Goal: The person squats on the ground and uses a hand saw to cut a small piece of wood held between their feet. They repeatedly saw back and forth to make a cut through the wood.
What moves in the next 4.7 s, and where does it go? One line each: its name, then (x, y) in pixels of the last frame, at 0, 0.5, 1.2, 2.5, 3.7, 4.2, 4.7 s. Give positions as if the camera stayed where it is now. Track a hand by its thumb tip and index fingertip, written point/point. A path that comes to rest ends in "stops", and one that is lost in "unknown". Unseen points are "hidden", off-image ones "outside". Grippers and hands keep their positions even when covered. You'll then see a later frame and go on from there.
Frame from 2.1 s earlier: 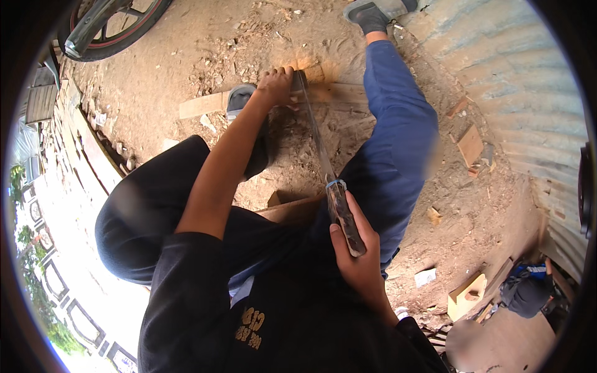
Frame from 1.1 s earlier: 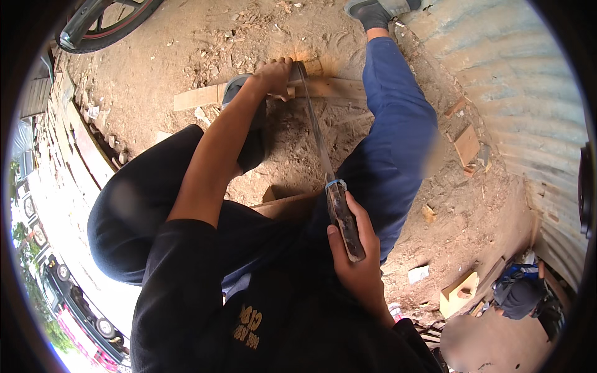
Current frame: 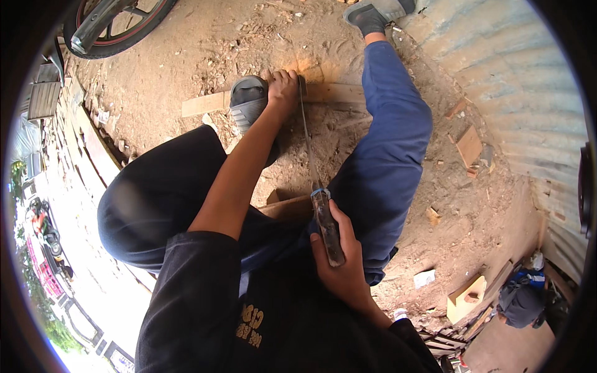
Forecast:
hand saw: (314, 175) (324, 171) (320, 171) (320, 163) (327, 175) (318, 152) (329, 181)
right hand: (315, 234)/(335, 197) (327, 231)/(345, 195) (326, 234)/(343, 196) (324, 226)/(342, 194) (334, 238)/(351, 206) (321, 212)/(335, 180) (335, 239)/(351, 209)

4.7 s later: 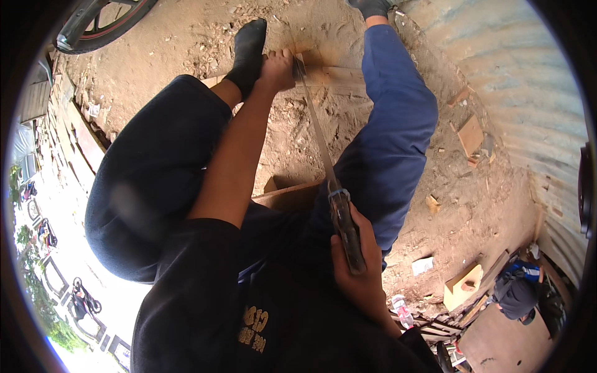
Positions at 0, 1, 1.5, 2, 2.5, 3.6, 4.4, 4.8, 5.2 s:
hand saw: (330, 172) (327, 167) (323, 128) (325, 152) (328, 144) (323, 142) (318, 139) (322, 138) (326, 147)
left hand: (292, 78)/(284, 55) (284, 82)/(284, 52) (279, 82)/(280, 58) (282, 82)/(282, 54) (280, 82)/(282, 53) (295, 90)/(286, 57) (295, 82)/(284, 50) (296, 81)/(281, 48) (298, 75)/(284, 50)
right hand: (337, 233)/(354, 203) (333, 227)/(350, 197) (331, 189)/(343, 158) (332, 209)/(346, 180) (335, 204)/(346, 173) (328, 203)/(339, 177) (321, 200)/(337, 167) (327, 203)/(342, 168) (334, 209)/(347, 179)

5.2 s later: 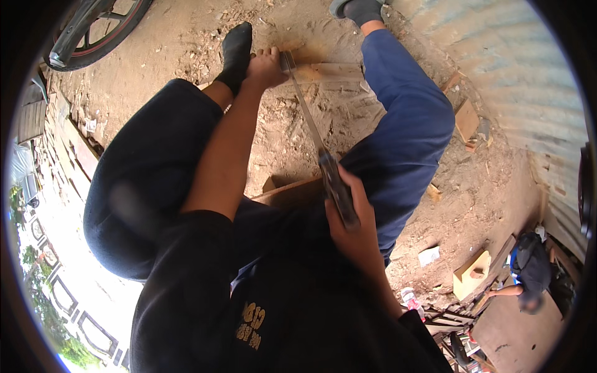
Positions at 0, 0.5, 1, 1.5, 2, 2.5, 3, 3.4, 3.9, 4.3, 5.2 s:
hand saw: (318, 142) (317, 143) (315, 130) (323, 161) (318, 141) (313, 141) (319, 160) (308, 139) (309, 134) (311, 137) (326, 166)
left hand: (289, 76)/(273, 52) (289, 75)/(275, 52) (290, 77)/(273, 53) (291, 76)/(273, 51) (289, 75)/(271, 48) (287, 82)/(273, 57) (292, 81)/(276, 59) (288, 87)/(272, 58) (279, 84)/(271, 57) (275, 75)/(272, 66) (278, 81)/(274, 62)
right hand: (331, 204)/(342, 172) (328, 203)/(338, 170) (329, 195)/(340, 161) (336, 218)/(345, 187) (334, 196)/(345, 162) (328, 201)/(339, 168) (330, 222)/(342, 188) (317, 197)/(328, 165) (319, 196)/(329, 161) (327, 204)/(337, 171) (335, 227)/(347, 193)

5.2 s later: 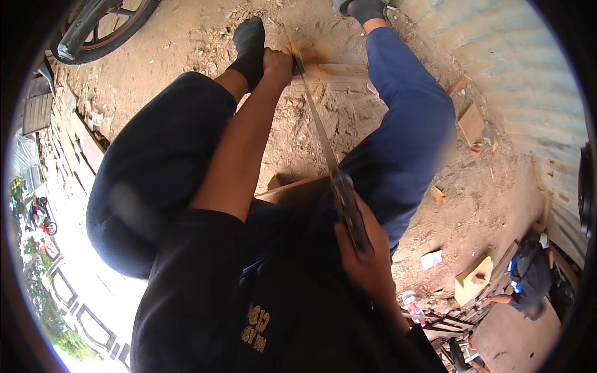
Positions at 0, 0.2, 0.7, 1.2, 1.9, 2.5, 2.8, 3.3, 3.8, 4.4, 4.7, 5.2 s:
hand saw: (331, 159) (317, 124) (331, 166) (323, 127) (325, 125) (325, 150) (325, 157) (329, 142) (337, 160) (335, 157) (335, 156) (327, 141)
left hand: (284, 76)/(281, 58) (285, 78)/(280, 57) (283, 79)/(278, 55) (287, 81)/(280, 55) (286, 81)/(278, 51) (282, 80)/(273, 50) (277, 81)/(267, 51) (281, 83)/(273, 51) (281, 84)/(274, 50) (281, 82)/(277, 53) stops
right hand: (340, 220)/(352, 186) (327, 193)/(337, 157) (341, 226)/(354, 191) (333, 197)/(342, 157) (332, 194)/(341, 158) (332, 214)/(339, 177) (328, 227)/(337, 188) (337, 206)/(345, 172) (347, 226)/(359, 184) (350, 228)/(360, 188) (350, 219)/(358, 179) (345, 205)/(352, 166)

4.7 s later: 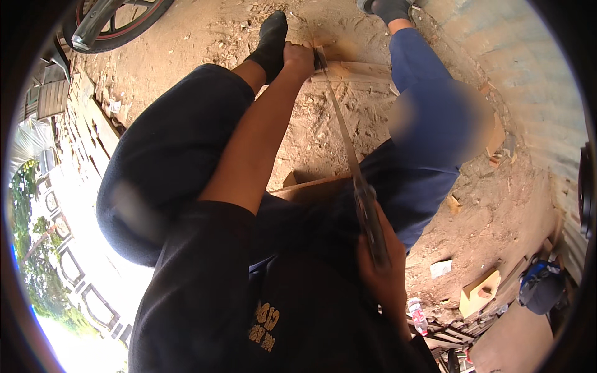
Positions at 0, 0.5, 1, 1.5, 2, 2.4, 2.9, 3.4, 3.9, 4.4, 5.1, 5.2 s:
hand saw: (354, 162) (346, 146) (367, 164) (386, 137) (351, 117) (342, 74) (347, 73) (347, 74) (345, 82) (345, 134) (342, 162) (342, 152)
left hand: (306, 81)/(300, 49) (306, 78)/(302, 49) (307, 82)/(304, 49) (311, 80)/(304, 47) (317, 77)/(303, 48) (316, 85)/(307, 50) (311, 60)/(304, 47) (303, 67)/(299, 40) (317, 74)/(304, 52) (321, 71)/(304, 51) (317, 69)/(314, 58) (316, 68)/(313, 58)
right hand: (363, 227)/(374, 188) (360, 212)/(370, 174) (387, 249)/(396, 213) (407, 210)/(415, 180) (366, 181)/(376, 157) (350, 121)/(360, 104) (355, 122)/(366, 104) (355, 125)/(365, 107) (356, 134)/(367, 116) (356, 203)/(370, 172) (350, 222)/(365, 188) (351, 223)/(366, 190)

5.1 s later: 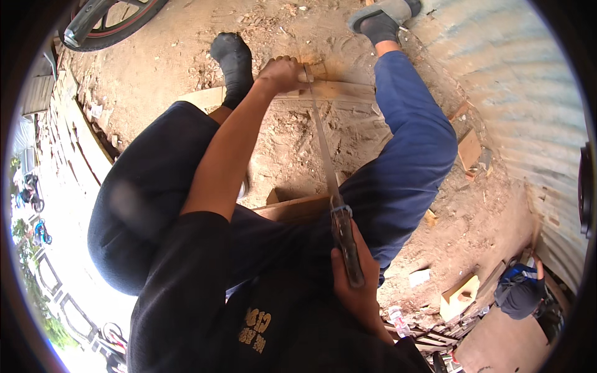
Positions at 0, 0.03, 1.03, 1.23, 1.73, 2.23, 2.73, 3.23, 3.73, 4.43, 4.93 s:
hand saw: (331, 182) (332, 173) (328, 157) (327, 151) (326, 140) (337, 175) (328, 138) (335, 173) (324, 144) (325, 137) (318, 147)
left hand: (304, 84)/(301, 74) (303, 83)/(301, 73) (294, 91)/(292, 61) (295, 87)/(290, 57) (296, 84)/(287, 57) (298, 88)/(286, 55) (298, 87)/(287, 57) (301, 85)/(290, 65) (306, 88)/(294, 60) stops
right hand: (339, 237)/(353, 207) (339, 239)/(354, 208) (333, 217)/(348, 187) (331, 211)/(345, 181) (331, 207)/(342, 174) (341, 233)/(357, 203) (334, 197)/(347, 163) (340, 235)/(354, 198) (330, 214)/(345, 177) (331, 204)/(345, 168) (321, 206)/(335, 173)

